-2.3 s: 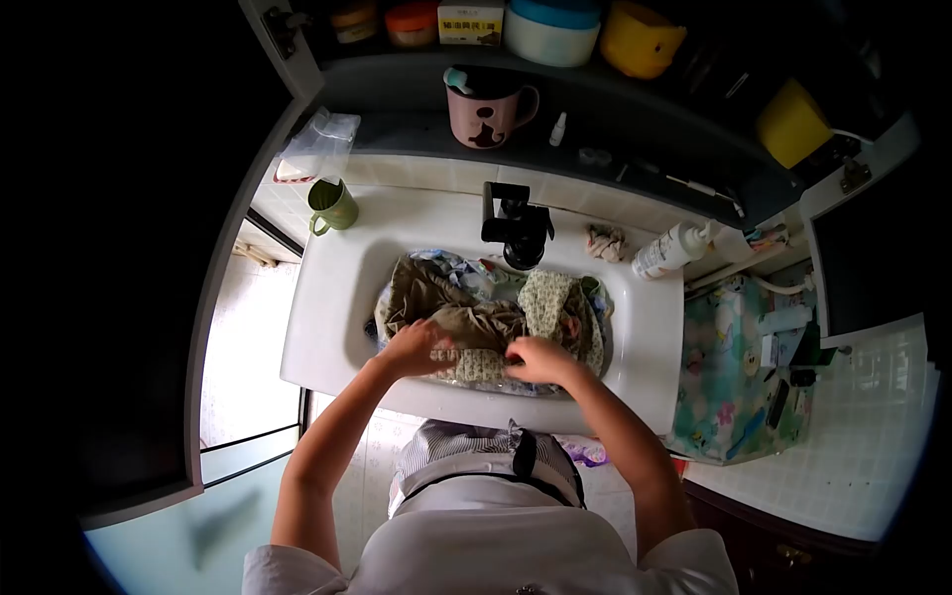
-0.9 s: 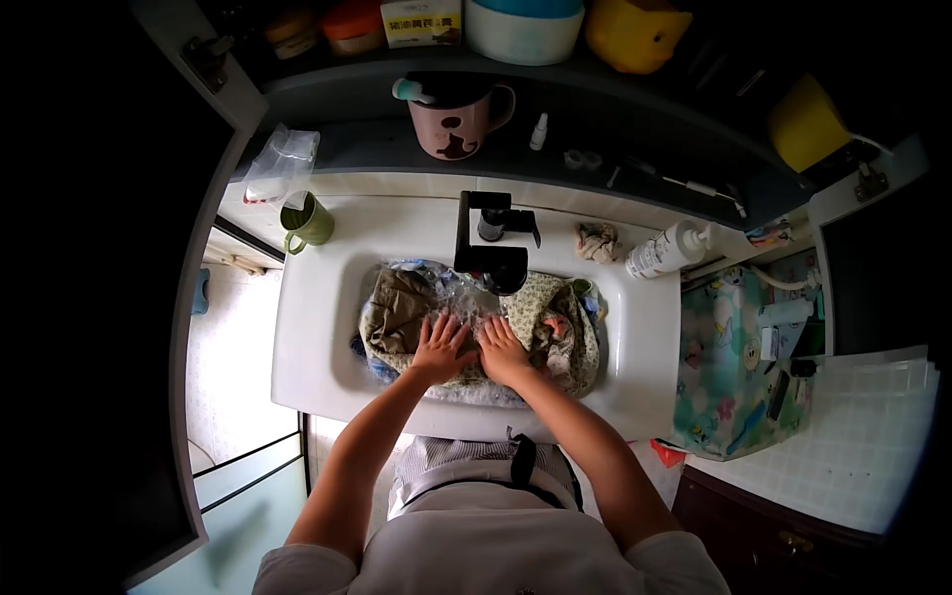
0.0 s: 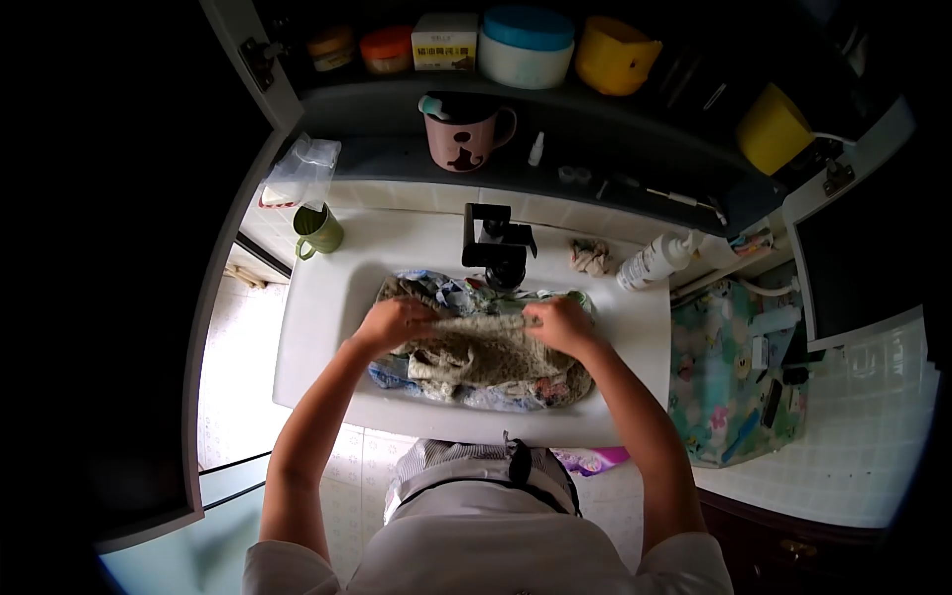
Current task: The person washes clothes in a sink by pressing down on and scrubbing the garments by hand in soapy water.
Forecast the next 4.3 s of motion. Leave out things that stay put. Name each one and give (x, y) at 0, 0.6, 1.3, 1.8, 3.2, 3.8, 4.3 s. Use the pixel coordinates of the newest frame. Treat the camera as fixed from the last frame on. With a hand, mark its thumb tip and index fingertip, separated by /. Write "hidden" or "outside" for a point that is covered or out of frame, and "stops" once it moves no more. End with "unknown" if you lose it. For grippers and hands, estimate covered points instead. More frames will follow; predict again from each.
cream-green floral garment: (479, 351) (474, 329) (470, 337) (477, 337) (471, 350) (476, 336) (474, 337)
left hand: (434, 332)/(435, 312) (485, 385)/(481, 335) (475, 383)/(475, 320) (475, 382)/(475, 325) (476, 368)/(463, 312) (479, 376)/(468, 328) (482, 376)/(471, 328)
right hand: (523, 330)/(527, 316) (496, 379)/(488, 330) (485, 367)/(486, 323) (488, 374)/(491, 331) (491, 339)/(482, 318) (488, 372)/(489, 340) (485, 370)/(491, 348)

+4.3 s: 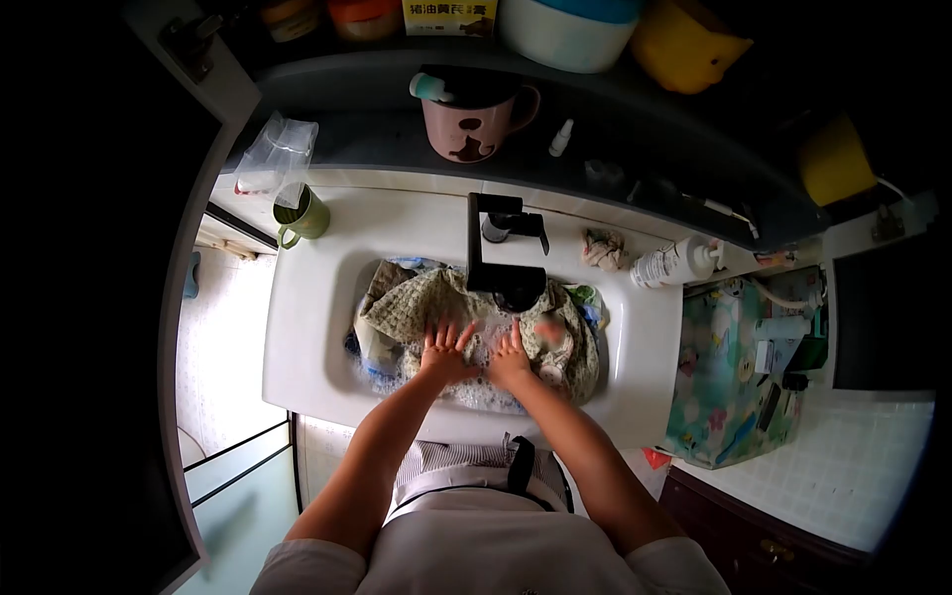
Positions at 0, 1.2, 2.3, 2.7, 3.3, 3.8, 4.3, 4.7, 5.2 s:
cream-green floral garment: (473, 330) (472, 343) (479, 338) (477, 355) (475, 361) (470, 360) (471, 354) (471, 357) (471, 344)
left hand: (481, 373)/(470, 322) (432, 388)/(419, 375) (452, 343)/(446, 325) (455, 340)/(455, 327) (479, 342)/(470, 343) (464, 350)/(444, 314) (475, 338)/(459, 303) (473, 336)/(459, 316) (469, 348)/(456, 319)
right hand: (484, 366)/(491, 341) (501, 397)/(505, 391) (488, 344)/(499, 334) (456, 350)/(476, 366) (483, 341)/(485, 358) (476, 345)/(479, 315) (478, 332)/(482, 303) (474, 329)/(480, 301) (476, 358)/(481, 323)

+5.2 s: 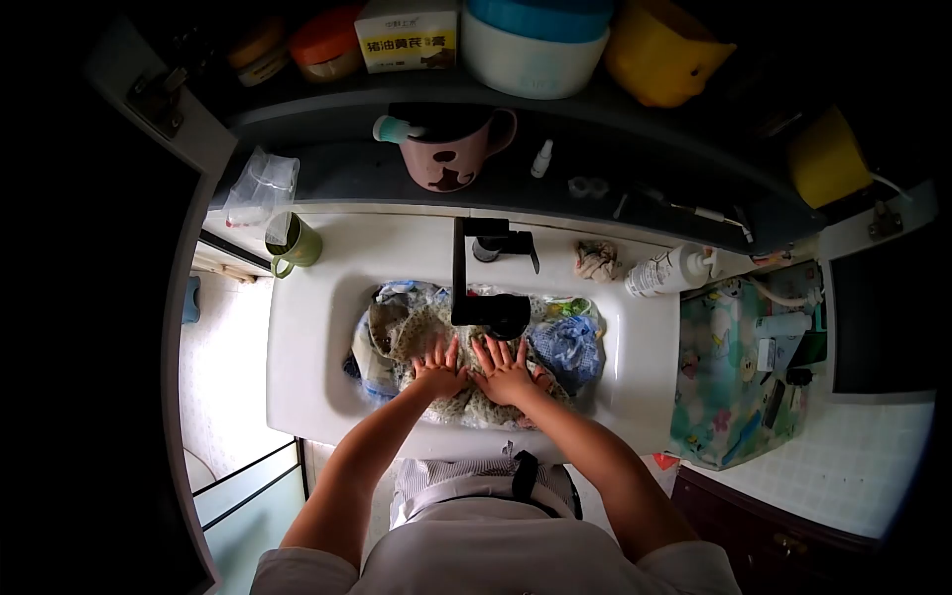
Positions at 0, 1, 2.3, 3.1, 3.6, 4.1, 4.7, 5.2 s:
cream-green floral garment: (469, 363) (468, 354) (453, 358) (469, 357) (451, 357) (460, 357) (449, 355) (448, 357)
left hand: (467, 367)/(453, 338) (466, 380)/(445, 350) (532, 407)/(535, 353) (484, 391)/(461, 324) (451, 398)/(422, 327) (442, 390)/(426, 331) (426, 379)/(386, 325) (435, 378)/(398, 336)
right hand: (474, 376)/(478, 341) (481, 398)/(485, 364) (537, 407)/(536, 368) (491, 390)/(481, 338) (472, 402)/(449, 329) unknown

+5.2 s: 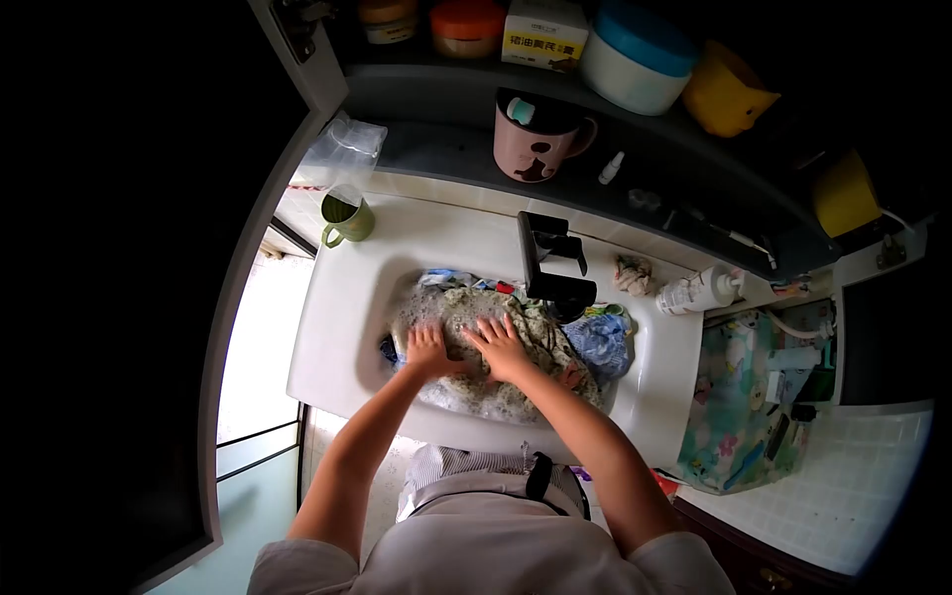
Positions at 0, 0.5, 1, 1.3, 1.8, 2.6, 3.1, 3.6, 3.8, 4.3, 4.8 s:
cream-green floral garment: (483, 348) (495, 340) (498, 346) (501, 349) (504, 349) (500, 351) (503, 352) stops
left hand: (468, 367)/(436, 322) (470, 384)/(461, 374) (503, 385)/(491, 334) (501, 394)/(500, 337) (512, 391)/(509, 330) (494, 382)/(502, 319) (494, 391)/(499, 327) (496, 393)/(498, 337) (497, 395)/(495, 343) (494, 393)/(488, 346) (487, 397)/(483, 350)
right hand: (492, 376)/(465, 327) (493, 371)/(468, 351) (513, 385)/(521, 338) (518, 382)/(521, 340) (516, 389)/(522, 334) (514, 382)/(514, 322) (516, 393)/(515, 342) (518, 393)/(521, 352) (531, 397)/(535, 360) (546, 384)/(533, 356) (557, 403)/(547, 375)

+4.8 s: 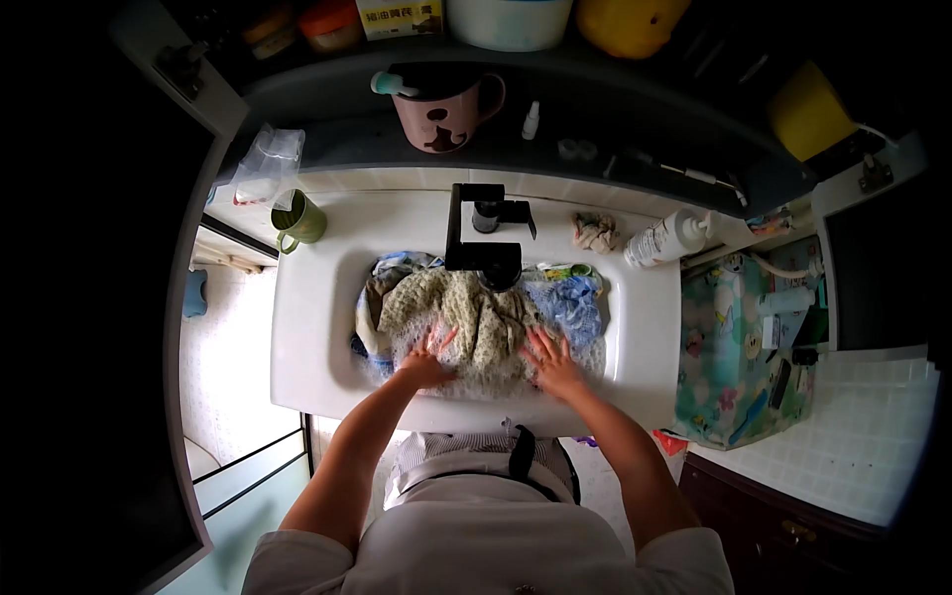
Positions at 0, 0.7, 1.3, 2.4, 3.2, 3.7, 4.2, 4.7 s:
left hand: (461, 377)/(451, 330) (470, 371)/(474, 300) (474, 365)/(473, 300) (453, 358)/(442, 299) (460, 365)/(439, 311) (463, 366)/(434, 317) (461, 372)/(438, 323) (463, 368)/(443, 338)
right hand: (535, 375)/(520, 347) (500, 357)/(480, 313) (488, 372)/(482, 304) (487, 366)/(483, 307) (499, 372)/(497, 323) (517, 351)/(498, 324) (517, 380)/(510, 342) (530, 368)/(515, 341)

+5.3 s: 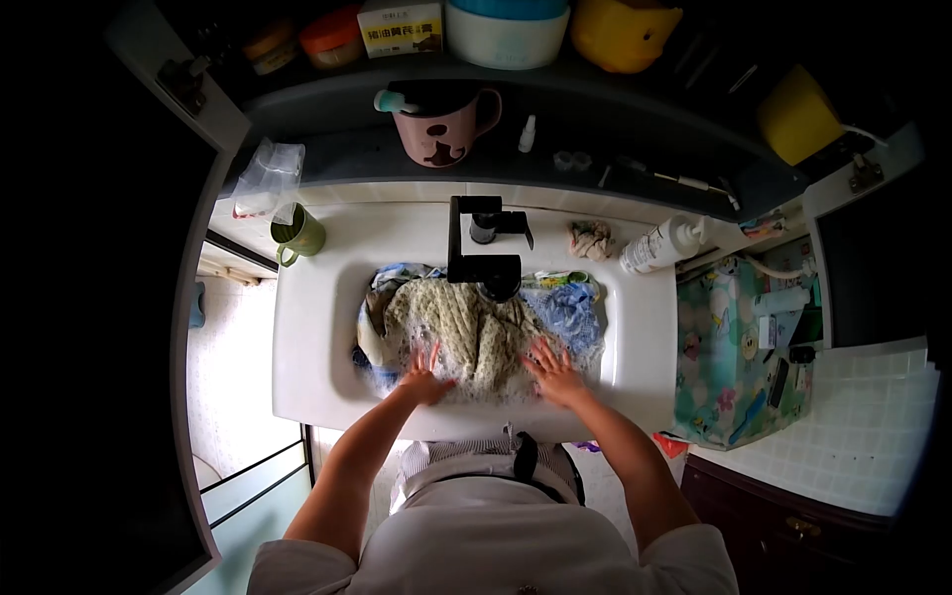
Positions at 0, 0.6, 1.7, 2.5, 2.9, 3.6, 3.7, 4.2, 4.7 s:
left hand: (453, 379)/(441, 344) (484, 379)/(467, 314) (467, 365)/(454, 302) (457, 371)/(434, 306) (453, 370)/(439, 312) (453, 374)/(430, 335) (449, 381)/(431, 349) (453, 376)/(430, 334) (450, 376)/(428, 344)
right hand: (535, 388)/(523, 357) (496, 381)/(486, 332) (477, 373)/(470, 313) (494, 375)/(491, 319) (498, 370)/(493, 321) (522, 362)/(505, 337) (525, 362)/(507, 339) (524, 387)/(519, 349) (530, 375)/(522, 347)

